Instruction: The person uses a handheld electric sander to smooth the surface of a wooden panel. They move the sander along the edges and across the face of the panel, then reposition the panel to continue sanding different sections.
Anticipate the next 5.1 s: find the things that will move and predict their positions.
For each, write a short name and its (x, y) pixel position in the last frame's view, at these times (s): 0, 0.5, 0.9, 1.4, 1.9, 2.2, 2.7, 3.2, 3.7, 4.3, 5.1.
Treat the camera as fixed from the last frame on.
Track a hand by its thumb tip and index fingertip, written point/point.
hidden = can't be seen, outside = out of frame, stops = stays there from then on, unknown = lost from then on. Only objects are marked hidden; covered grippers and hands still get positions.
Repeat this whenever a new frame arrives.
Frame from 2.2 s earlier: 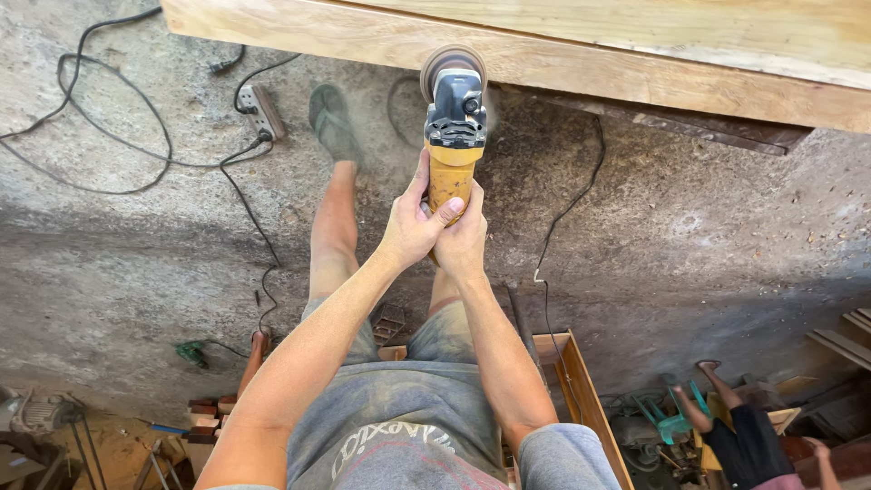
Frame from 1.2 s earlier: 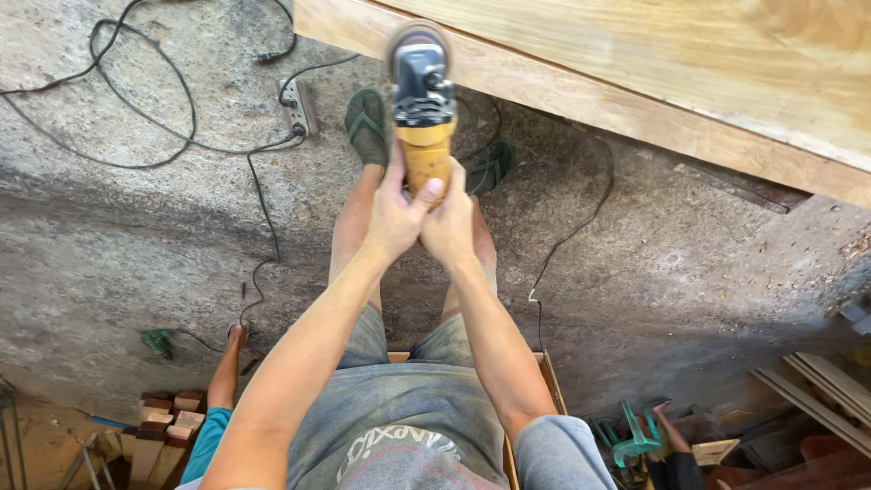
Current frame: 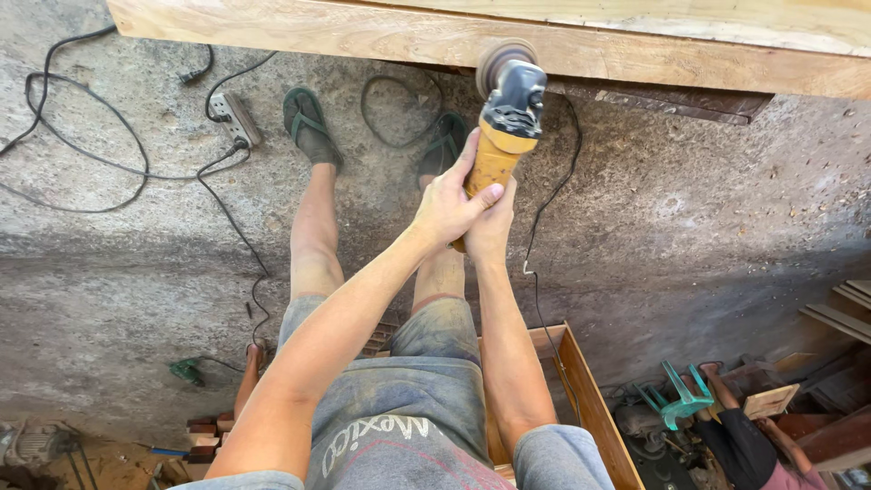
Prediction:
yellow and black electric sander: (505, 139) (373, 117) (245, 110) (449, 135) (551, 131) (475, 121) (244, 92) (254, 99) (444, 108) (230, 95) (399, 112)
left hand: (500, 190)/(472, 125) (381, 175)/(336, 118) (278, 159)/(241, 119) (459, 189)/(420, 137) (543, 186)/(516, 124) (479, 183)/(438, 122) (273, 151)/(227, 109) (278, 155)/(238, 111) (443, 165)/(408, 98) (263, 149)/(223, 111) (408, 170)/(370, 115)
right hand: (469, 183)/(493, 164) (356, 182)/(384, 149) (274, 177)/(294, 128) (430, 187)/(458, 160) (515, 177)/(533, 160) (443, 181)/(472, 157) (252, 162)/(276, 125) (261, 164)/(288, 128) (417, 159)/(435, 143) (242, 164)/(263, 121) (378, 173)/(408, 147)

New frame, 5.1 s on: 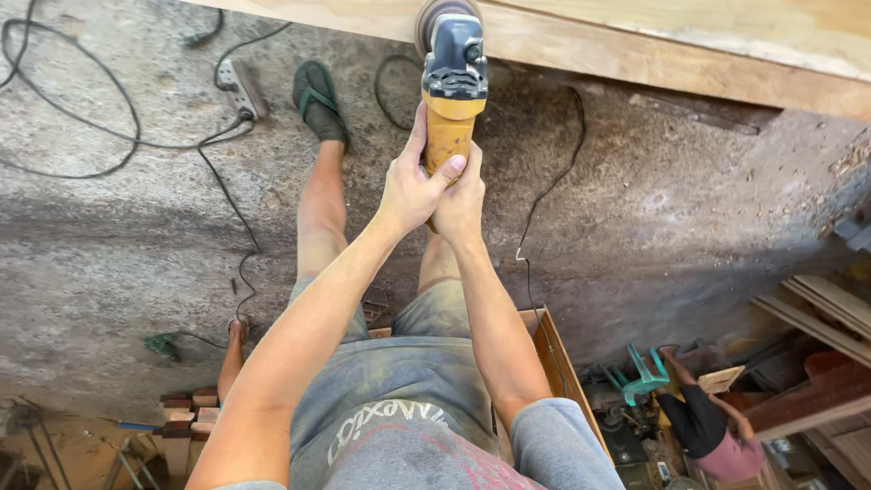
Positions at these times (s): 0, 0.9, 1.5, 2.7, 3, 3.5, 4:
yellow and black electric sander: (453, 101) (480, 117) (564, 131) (660, 152) (584, 131) (513, 135) (645, 149)
left hand: (462, 162)/(421, 103) (505, 170)/(455, 119) (577, 184)/(535, 127) (657, 201)/(635, 139) (589, 186)/(551, 129) (535, 187)/(489, 135) (631, 201)/(610, 142)
right hand: (426, 164)/(457, 137) (468, 177)/(495, 143) (529, 184)/(555, 163) (616, 190)/(631, 177) (551, 180)/(575, 161) (499, 188)/(524, 161) (608, 189)/(624, 174)

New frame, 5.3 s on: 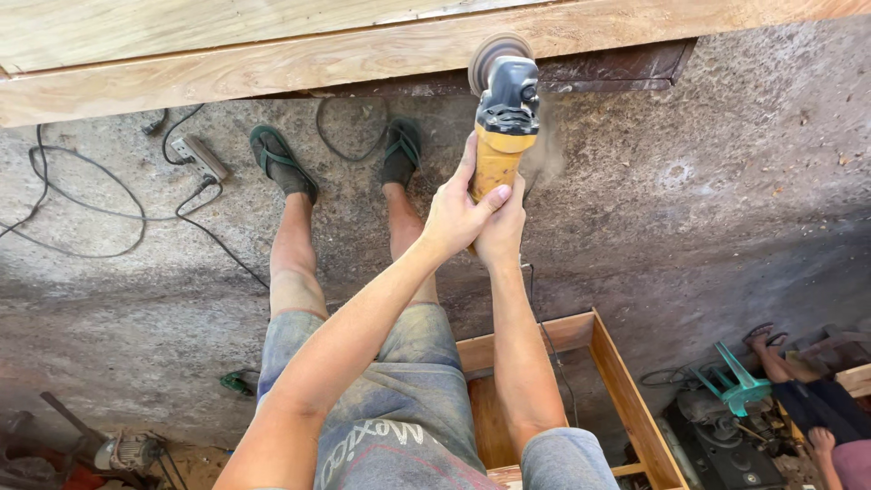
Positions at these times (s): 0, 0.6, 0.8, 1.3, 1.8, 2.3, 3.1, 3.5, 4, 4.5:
yellow and black electric sander: (504, 136) (480, 119) (440, 135) (251, 152) (372, 132) (243, 154) (274, 158) (335, 149) (153, 166) (245, 136)
left hand: (503, 195)/(466, 138) (482, 180)/(442, 117) (446, 188)/(404, 124) (281, 202)/(251, 163) (377, 190)/(336, 130) (256, 203)/(217, 156) (284, 210)/(250, 161) (334, 205)/(303, 143) (174, 210)/(150, 174) (253, 190)/(217, 136)
right hand: (474, 187)/(499, 172) (458, 177)/(477, 160) (421, 184)/(448, 161) (271, 208)/(286, 171) (359, 187)/(380, 167) (251, 209)/(271, 176) (274, 210)/(295, 183) (319, 197)/(342, 175) (178, 218)/(190, 182) (250, 192)/(268, 168)

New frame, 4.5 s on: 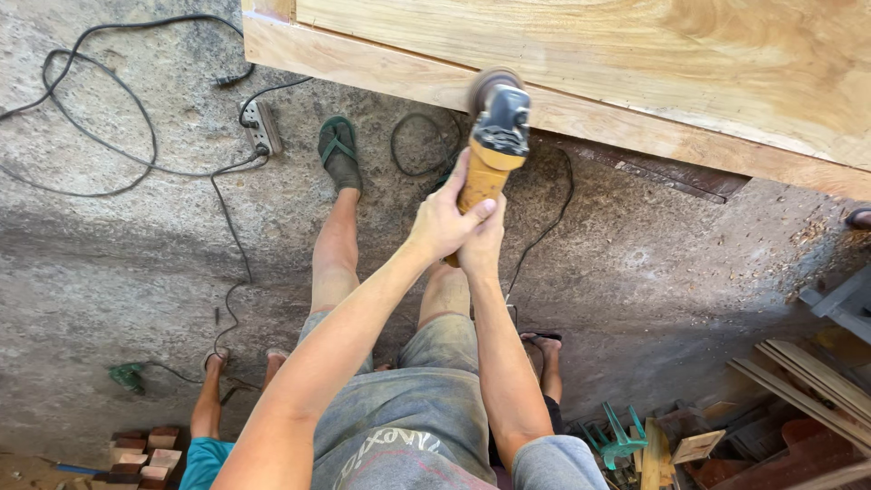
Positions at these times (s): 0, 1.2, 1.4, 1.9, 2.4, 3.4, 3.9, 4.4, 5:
yellow and black electric sander: (493, 155) (350, 112) (425, 127) (351, 114) (309, 128) (543, 173) (679, 204) (697, 257) (632, 223)
large framed wooden panel: (585, 65) (585, 65) (585, 65) (585, 65) (585, 65) (585, 65) (585, 65) (585, 65) outside
left hand: (492, 205)/(464, 145) (366, 167)/(323, 117) (428, 181)/(394, 120) (365, 170)/(321, 114) (333, 180)/(297, 139) (549, 221)/(518, 170) (673, 246)/(658, 195) (444, 94)/(415, 93) outside
right hand: (465, 201)/(481, 184) (338, 174)/(366, 147) (409, 181)/(424, 164) (340, 180)/(368, 152) (312, 187)/(337, 154) (520, 219)/(540, 200) (636, 235)/(649, 223) (648, 289)/(662, 270) (579, 261)/(599, 241)

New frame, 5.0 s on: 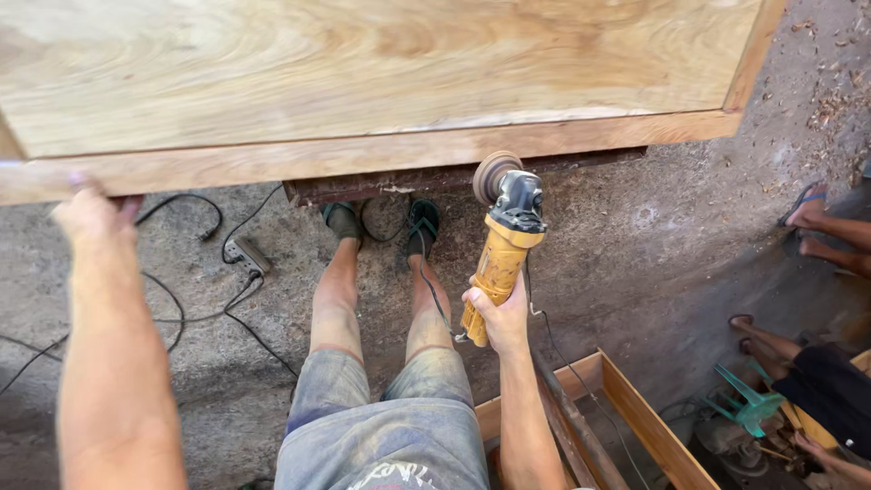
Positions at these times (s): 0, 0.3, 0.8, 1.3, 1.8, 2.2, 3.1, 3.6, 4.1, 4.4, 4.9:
yellow and black electric sander: (509, 235) (480, 224) (412, 211) (385, 205) (355, 213) (414, 204) (428, 203) (504, 200) (501, 197) (521, 197) (556, 196)
large framed wooden panel: (381, 71) (350, 83) (399, 102) stops
left hand: (69, 167)/(77, 166) (11, 165)/(9, 161) (428, 249)/(398, 217) (398, 246)/(362, 213) (376, 251)/(346, 218) (428, 244)/(390, 209) (456, 240)/(415, 210) (516, 238)/(473, 207) (524, 233)/(480, 204) (538, 233)/(493, 203) (570, 233)/(524, 200)
right hand: (472, 291)/(491, 263) (448, 278)/(470, 251) (403, 257)/(420, 231) (375, 260)/(394, 231) (353, 265)/(376, 236) (396, 253)/(419, 232) (424, 252)/(444, 226) (483, 244)/(502, 225) (492, 242)/(509, 222) (502, 242)/(519, 223) (533, 238)/(548, 222)

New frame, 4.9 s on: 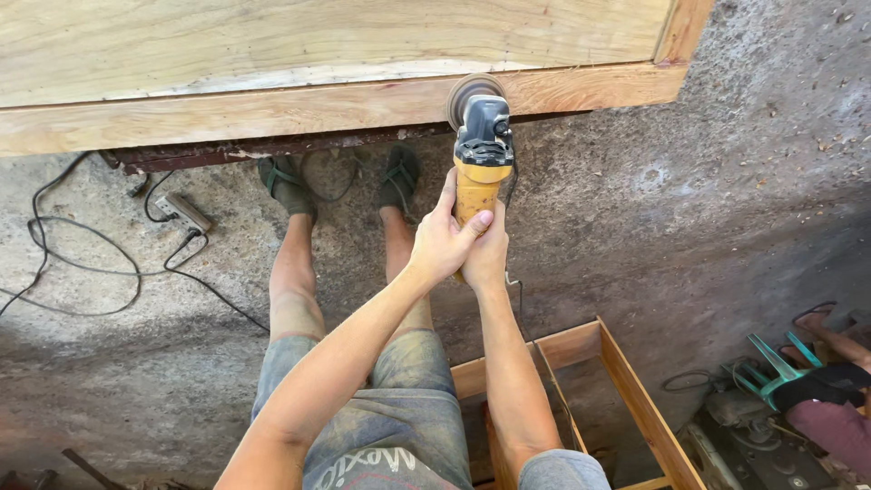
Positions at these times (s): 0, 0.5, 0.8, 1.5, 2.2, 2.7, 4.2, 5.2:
yellow and black electric sander: (482, 167) (453, 180) (352, 183) (325, 192) (318, 170) (407, 174) (322, 154) (346, 154)
left hand: (485, 218)/(444, 169) (455, 223)/(422, 174) (363, 227)/(331, 185) (337, 236)/(309, 195) (345, 219)/(317, 177) (414, 221)/(381, 177) (340, 201)/(306, 162) (361, 200)/(327, 159)
right hand: (449, 218)/(476, 199) (426, 222)/(449, 201) (341, 234)/(369, 201) (316, 240)/(343, 211) (332, 230)/(356, 194) (385, 226)/(414, 198) (322, 211)/(343, 179) (344, 209)/(364, 181)

